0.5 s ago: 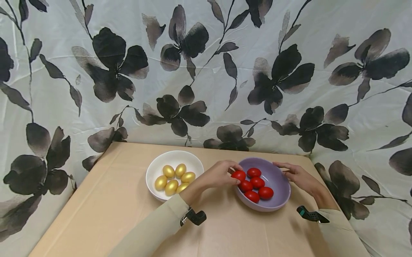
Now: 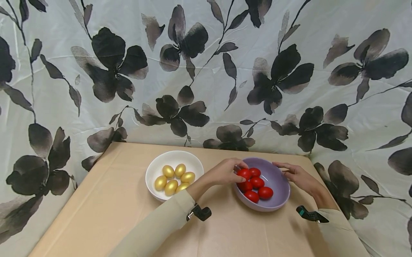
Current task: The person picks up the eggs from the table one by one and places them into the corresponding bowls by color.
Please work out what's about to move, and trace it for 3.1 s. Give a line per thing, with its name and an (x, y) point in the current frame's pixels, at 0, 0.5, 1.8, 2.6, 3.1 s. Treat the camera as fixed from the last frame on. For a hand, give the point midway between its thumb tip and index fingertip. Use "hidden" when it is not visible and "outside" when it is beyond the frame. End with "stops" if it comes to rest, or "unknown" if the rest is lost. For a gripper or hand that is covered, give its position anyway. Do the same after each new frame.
red egg: (244, 174) (248, 174) (253, 176) (257, 182) (259, 193)
left hand: (246, 176) (251, 175) (255, 178) (255, 181) (250, 177)

